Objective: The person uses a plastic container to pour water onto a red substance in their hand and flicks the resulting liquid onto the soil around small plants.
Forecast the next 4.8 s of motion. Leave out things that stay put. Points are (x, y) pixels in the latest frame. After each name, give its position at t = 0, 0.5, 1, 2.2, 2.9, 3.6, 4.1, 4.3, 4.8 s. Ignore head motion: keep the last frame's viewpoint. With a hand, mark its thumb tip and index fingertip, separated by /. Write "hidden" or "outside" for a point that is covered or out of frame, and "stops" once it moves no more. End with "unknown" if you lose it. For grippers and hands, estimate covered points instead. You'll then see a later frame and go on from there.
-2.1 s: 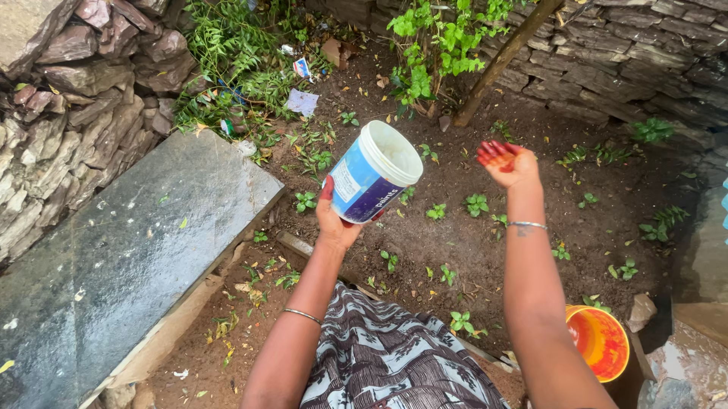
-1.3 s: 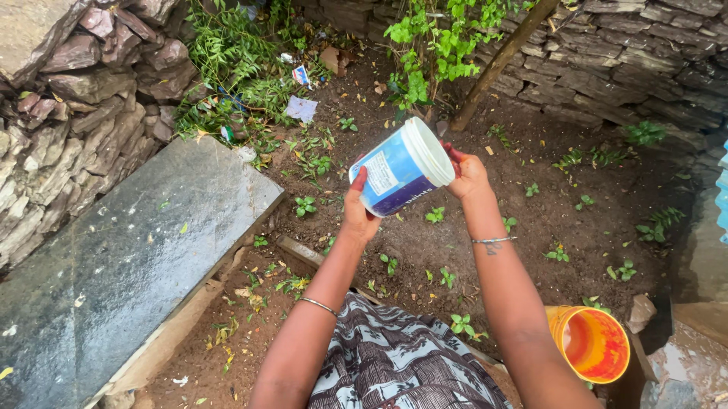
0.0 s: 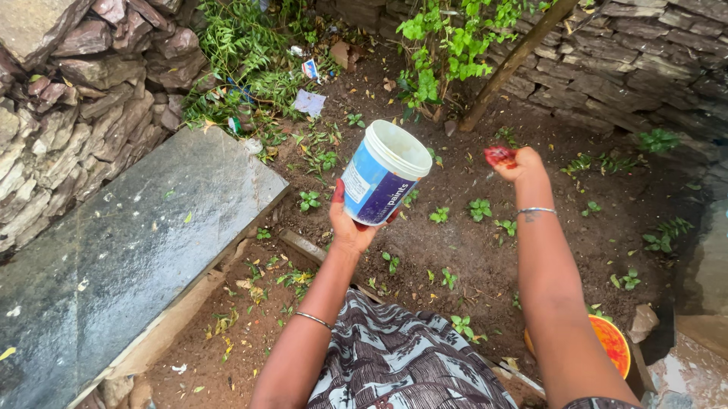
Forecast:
blue and white plastic paint container: (383, 174) (380, 177) (385, 177) (360, 173) (271, 191) (255, 220) (272, 204) (281, 197) (289, 189)
left hand: (336, 180)/(370, 172) (332, 184)/(365, 175) (338, 182)/(364, 176) (323, 185)/(322, 170) (228, 225)/(255, 199) (216, 259)/(243, 229) (231, 239)/(253, 215) (243, 228)/(264, 207) (256, 216)/(263, 199)
right hand: (511, 150)/(497, 145) (528, 155)/(525, 154) (500, 139)/(485, 137) (404, 134)/(402, 133) (315, 117)/(311, 116) (307, 117)/(297, 121) (305, 124)/(290, 129) (306, 135)/(292, 138) (313, 139)/(307, 140)

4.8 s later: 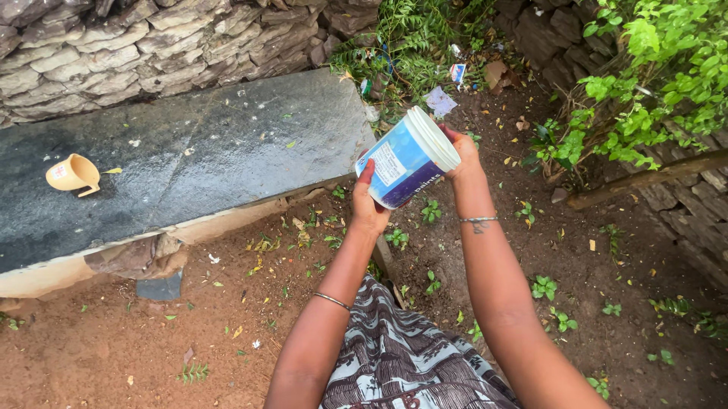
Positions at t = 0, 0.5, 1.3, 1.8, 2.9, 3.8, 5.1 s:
blue and white plastic paint container: (407, 158) (410, 156) (399, 157) (397, 163) (409, 162) (417, 144) (416, 150)
left hand: (369, 163)/(378, 152) (374, 159)/(379, 148) (352, 164)/(379, 156) (352, 169)/(378, 162) (368, 167)/(385, 160) (365, 151)/(398, 144) (374, 152)/(398, 149)
right hand: (445, 127)/(439, 124) (451, 127)/(447, 120) (443, 140)/(430, 133) (430, 173)/(420, 170) (452, 145)/(438, 139) (468, 128)/(465, 119) (474, 107)/(467, 103)

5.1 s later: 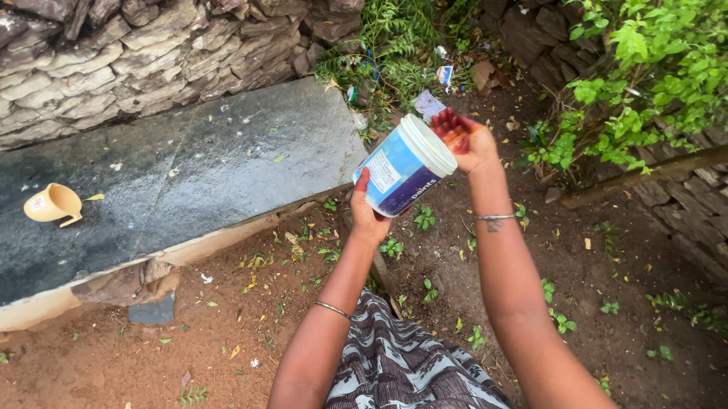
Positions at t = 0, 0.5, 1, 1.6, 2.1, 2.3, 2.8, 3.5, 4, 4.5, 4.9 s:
blue and white plastic paint container: (405, 166) (413, 168) (412, 170) (419, 170) (408, 180) (404, 181) (408, 186) (421, 190) (444, 189) (487, 189) (504, 192)
left hand: (363, 171)/(386, 165) (375, 171)/(375, 157) (376, 173)/(373, 159) (372, 175)/(400, 169) (362, 182)/(391, 179) (358, 183)/(387, 179) (362, 187)/(389, 181) (373, 189)/(403, 184) (396, 184)/(425, 184) (446, 181)/(460, 173) (467, 182)/(461, 167)
right hand: (460, 117)/(452, 114) (461, 134)/(459, 131) (458, 136)/(457, 131) (474, 134)/(469, 130) (504, 127)/(503, 123) (516, 123)/(516, 117) (573, 138)/(573, 131) (629, 189)/(613, 181) (625, 188)/(603, 174) (546, 172)/(535, 162) (555, 183)/(547, 172)

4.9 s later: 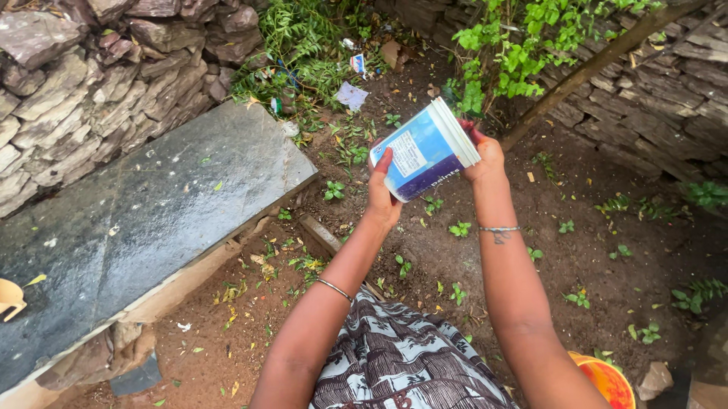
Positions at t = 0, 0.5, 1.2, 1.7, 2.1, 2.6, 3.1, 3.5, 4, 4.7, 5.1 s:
blue and white plastic paint container: (424, 150) (425, 149) (373, 161) (386, 164) (420, 153) (436, 153) (403, 155) (366, 163) (385, 162) (429, 153) (427, 148)
left hand: (388, 151)/(382, 140) (375, 151)/(409, 147) (325, 170)/(357, 161) (339, 171)/(366, 164) (380, 155)/(402, 152) (392, 153)/(417, 151) (354, 158)/(386, 154) (319, 170)/(354, 164) (336, 166)/(366, 160) (389, 150)/(402, 141) (392, 148)/(388, 133)
right hand: (473, 131)/(463, 124) (479, 126)/(479, 123) (522, 134)/(510, 131) (492, 130)/(478, 124) (468, 126)/(461, 121) (490, 128)/(491, 124) (540, 154)/(535, 144) (566, 170)/(545, 168) (524, 149)/(506, 141) (476, 141)/(473, 135) (477, 136)/(473, 129)

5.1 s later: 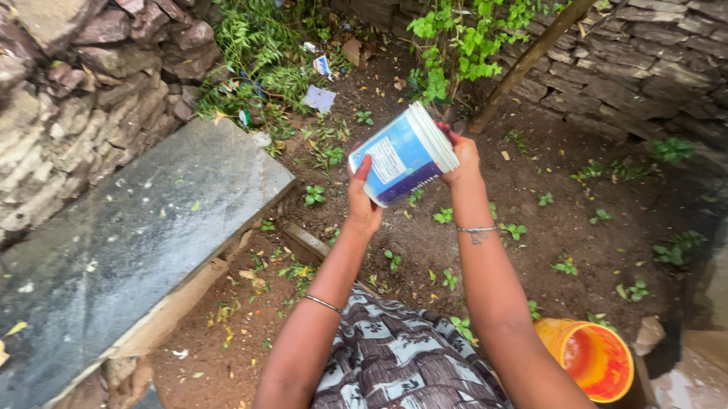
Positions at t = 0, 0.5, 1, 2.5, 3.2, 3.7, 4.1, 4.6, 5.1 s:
blue and white plastic paint container: (403, 155) (396, 155) (357, 158) (394, 168) (382, 192) (393, 199) (416, 204) (457, 199) (474, 204)
left hand: (368, 160)/(362, 144) (348, 162)/(376, 155) (310, 167)/(338, 157) (355, 169)/(360, 157) (338, 194)/(363, 188) (349, 202)/(373, 194) (378, 202)/(397, 195) (423, 196)/(422, 179) (443, 200)/(433, 179)
right hand: (451, 133)/(446, 127) (459, 136)/(450, 131) (486, 152)/(474, 148) (452, 148)/(449, 144) (445, 190)/(436, 186) (442, 199)/(437, 203) (460, 176)/(448, 169) (506, 175)/(504, 174) (515, 184)/(515, 178)

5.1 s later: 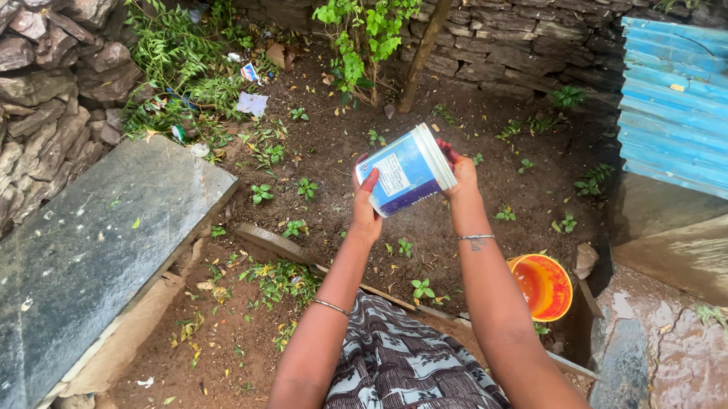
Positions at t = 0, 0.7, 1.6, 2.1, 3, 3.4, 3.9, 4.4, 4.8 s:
blue and white plastic paint container: (405, 170) (407, 169) (394, 177) (394, 178) (405, 175) (405, 166) (367, 172) (357, 174) (377, 167)
left hand: (375, 172)/(365, 155) (362, 169)/(385, 163) (353, 177)/(372, 172) (353, 177)/(372, 172) (374, 174)/(365, 156) (358, 169)/(381, 162) (320, 180)/(345, 171) (309, 183)/(335, 172) (333, 172)/(354, 165)
right hand: (449, 150)/(447, 144) (452, 181)/(444, 175) (451, 207)/(437, 204) (453, 195)/(438, 195) (457, 156)/(454, 151) (462, 153)/(456, 145) (490, 112)/(482, 101) (519, 91)/(507, 86) (500, 97)/(487, 90)

